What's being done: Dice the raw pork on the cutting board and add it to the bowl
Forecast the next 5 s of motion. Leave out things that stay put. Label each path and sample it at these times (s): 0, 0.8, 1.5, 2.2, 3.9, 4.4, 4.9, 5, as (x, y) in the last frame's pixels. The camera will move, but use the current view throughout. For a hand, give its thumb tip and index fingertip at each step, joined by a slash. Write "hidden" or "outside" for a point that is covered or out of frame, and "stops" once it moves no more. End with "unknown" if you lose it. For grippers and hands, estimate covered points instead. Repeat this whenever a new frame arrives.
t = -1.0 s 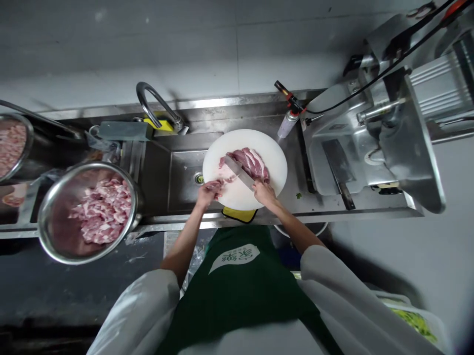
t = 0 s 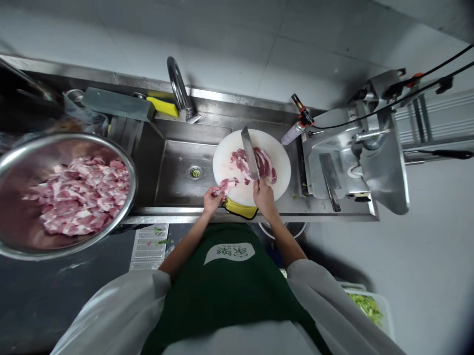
steel cleaver: (250, 156) (247, 169) (233, 170) (228, 176) (239, 172) (262, 175) (288, 178) (289, 179)
raw pork strip: (226, 185) (221, 184) (226, 186) (225, 188) (231, 184) (235, 180) hidden hidden
left hand: (225, 190)/(220, 189) (223, 183)/(218, 182) (224, 187)/(220, 187) (223, 187)/(219, 188) (231, 219)/(230, 221) (238, 187)/(237, 184) (248, 184)/(253, 181) (245, 175)/(251, 171)
right hand: (255, 182)/(255, 181) (253, 189)/(254, 190) (242, 190)/(242, 188) (237, 194)/(237, 195) (248, 191)/(249, 196) unknown

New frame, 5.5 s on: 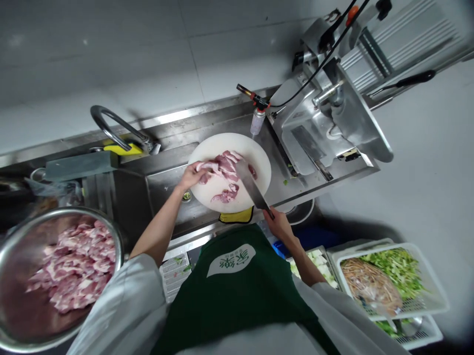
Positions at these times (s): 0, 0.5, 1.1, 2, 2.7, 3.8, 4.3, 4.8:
steel cleaver: (252, 186) (238, 183) (225, 185) (219, 196) (231, 180) (208, 180) (220, 161) (223, 174)
fatty raw pork strip: (208, 168) (203, 188) (201, 194) (197, 202) (207, 195) (171, 216) (195, 209) (197, 201)
left hand: (209, 170)/(206, 169) (209, 179)/(205, 182) (207, 201)/(203, 202) (200, 205)/(198, 206) (210, 192)/(206, 195) (173, 207)/(172, 205) (204, 201)/(195, 194) (205, 196)/(201, 191)
right hand: (263, 211)/(263, 215) (252, 202)/(253, 204) (241, 200)/(243, 202) (238, 210)/(241, 212) (246, 195)/(246, 190) (224, 192)/(228, 196) (234, 182)/(236, 185) (235, 188)/(237, 190)

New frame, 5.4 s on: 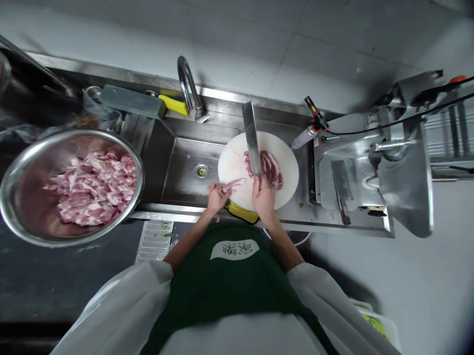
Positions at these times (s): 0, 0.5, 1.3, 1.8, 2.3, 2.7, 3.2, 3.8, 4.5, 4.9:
steel cleaver: (252, 141) (255, 169) (242, 172) (237, 178) (256, 173) (236, 175) (276, 161) (303, 185) (255, 193) (264, 178)
fatty raw pork strip: (232, 184) (240, 185) (235, 190) (232, 193) (241, 184) (237, 193) (251, 183) hidden hidden hidden
raw pork strip: hidden hidden hidden hidden hidden hidden hidden (252, 162) (248, 121) (243, 171)
long raw pork strip: hidden hidden hidden hidden hidden hidden hidden (258, 157) (246, 123) (242, 169)
left hand: (231, 191)/(227, 190) (242, 187)/(237, 188) (230, 194)/(225, 195) (229, 195)/(226, 193) (242, 191)/(240, 188) (234, 189)/(235, 190) (253, 187)/(255, 184) (254, 176)/(262, 166) (252, 127)/(251, 122) (245, 180)/(241, 166)
right hand: (254, 183)/(253, 182) (262, 189)/(262, 189) (252, 192)/(251, 192) (244, 198)/(243, 201) (264, 196)/(263, 198) (245, 195)/(242, 196) (276, 186)/(274, 193) (295, 207)/(289, 215) (266, 218)/(263, 220) (269, 199)/(268, 202)

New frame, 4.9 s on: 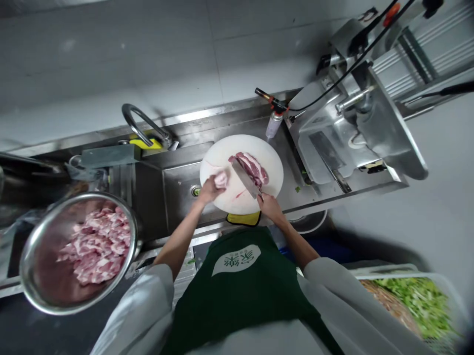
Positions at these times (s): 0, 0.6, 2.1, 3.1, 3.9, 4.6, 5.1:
steel cleaver: (246, 178) (245, 180) (240, 174) (246, 188) (250, 191) (234, 183) (217, 179)
raw pork strip: (221, 180) (229, 190) (224, 195) (224, 195) (223, 162) (216, 195) (212, 198)
long raw pork strip: (221, 178) (224, 188) (213, 174) (210, 175) (225, 155) (231, 148) (231, 148)
left hand: (226, 188)/(219, 176) (232, 198)/(226, 189) (210, 180)/(206, 177) (205, 197)/(207, 193) (227, 156)/(224, 155) (221, 203)/(213, 196) (212, 206)/(206, 204)
right hand: (257, 197)/(258, 200) (256, 198)/(257, 200) (252, 193)/(252, 195) (261, 206)/(262, 208) (262, 210)/(263, 212) (251, 204)/(255, 204) (236, 194)/(239, 192)

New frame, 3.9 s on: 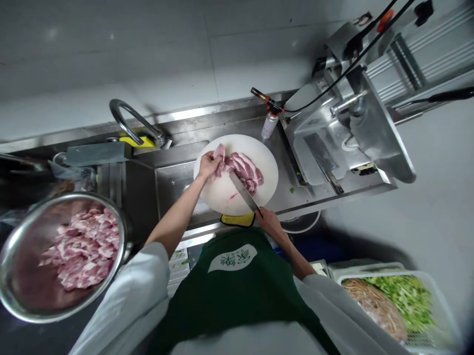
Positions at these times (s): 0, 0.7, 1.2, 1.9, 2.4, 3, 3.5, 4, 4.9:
steel cleaver: (244, 192) (229, 184) (211, 179) (210, 186) (226, 166) (236, 180) (215, 183) (236, 178) (237, 187)
raw pork strip: (218, 163) (210, 196) (206, 199) (206, 201) (210, 199) (214, 187) (213, 194) (211, 191) (209, 198)
left hand: (222, 156)/(219, 155) (215, 204)/(206, 197) (206, 207)/(199, 205) (203, 203)/(198, 205) (210, 201)/(204, 204) (212, 191)/(206, 195) (189, 205)/(190, 207) (212, 198)/(213, 197) (213, 200)/(215, 198)
right hand: (256, 212)/(257, 214) (246, 206)/(249, 205) (230, 196)/(233, 193) (228, 203)/(232, 202) (240, 195)/(245, 192) (251, 202)/(254, 203) (229, 201)/(232, 199) (253, 200)/(256, 202) (253, 205)/(257, 209)

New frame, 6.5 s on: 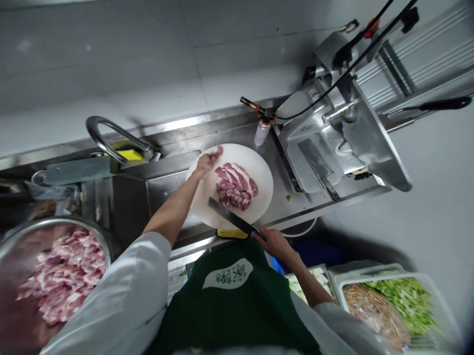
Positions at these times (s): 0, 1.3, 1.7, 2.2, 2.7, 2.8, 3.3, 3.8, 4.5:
steel cleaver: (233, 217) (226, 185) (211, 195) (201, 195) (218, 172) (213, 159) (209, 162) (221, 184) (217, 192)
long raw pork strip: (215, 155) (205, 209) (203, 212) (200, 215) (203, 213) (202, 213) (202, 213) (201, 216) (200, 219)
left hand: (215, 157)/(214, 159) (199, 218)/(196, 221) (198, 221)/(195, 221) stops
right hand: (255, 234)/(257, 236) (241, 203)/(245, 204) (228, 214)/(232, 210) (221, 213)/(226, 208) (234, 198)/(240, 195) (229, 202)/(235, 195) (221, 214)/(226, 207) (236, 203)/(241, 203) (231, 208)/(236, 211)

